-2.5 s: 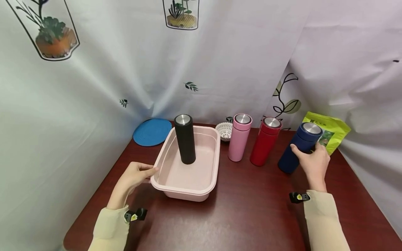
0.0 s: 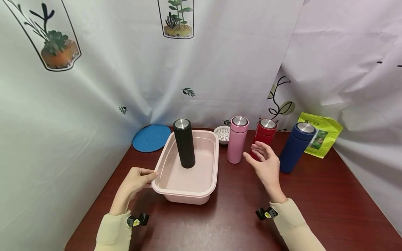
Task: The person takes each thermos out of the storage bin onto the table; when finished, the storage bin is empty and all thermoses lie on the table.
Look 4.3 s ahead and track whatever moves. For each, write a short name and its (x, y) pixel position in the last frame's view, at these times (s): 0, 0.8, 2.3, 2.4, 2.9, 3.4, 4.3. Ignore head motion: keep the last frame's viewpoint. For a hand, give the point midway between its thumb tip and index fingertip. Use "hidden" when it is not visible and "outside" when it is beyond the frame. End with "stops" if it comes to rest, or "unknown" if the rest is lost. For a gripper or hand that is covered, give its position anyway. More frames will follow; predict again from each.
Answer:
right hand: (249, 149) (229, 143) (205, 139) (203, 139) (198, 141) (191, 141) (183, 139)

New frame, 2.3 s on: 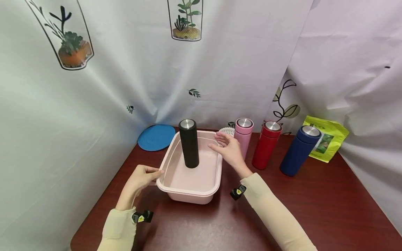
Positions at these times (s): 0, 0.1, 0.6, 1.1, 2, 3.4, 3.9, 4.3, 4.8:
right hand: (210, 140) (208, 139) (203, 141) (196, 141) (188, 139) (186, 140) (188, 136) (189, 136) (195, 138)

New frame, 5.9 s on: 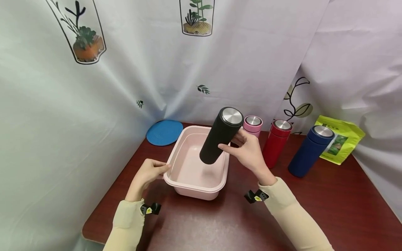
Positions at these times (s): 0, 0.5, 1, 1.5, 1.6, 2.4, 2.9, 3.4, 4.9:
black thermos: (220, 136) (231, 131) (245, 128) (259, 133) (261, 134) (271, 147) (272, 158) (280, 165) (309, 169)
right hand: (220, 137) (231, 134) (245, 133) (260, 137) (262, 138) (273, 152) (275, 160) (284, 167) (316, 169)

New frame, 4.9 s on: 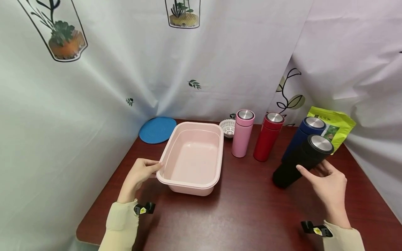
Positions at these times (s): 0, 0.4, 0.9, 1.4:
black thermos: (301, 162) (311, 162) (323, 161) (330, 156)
right hand: (308, 162) (319, 161) (331, 158) (337, 152)

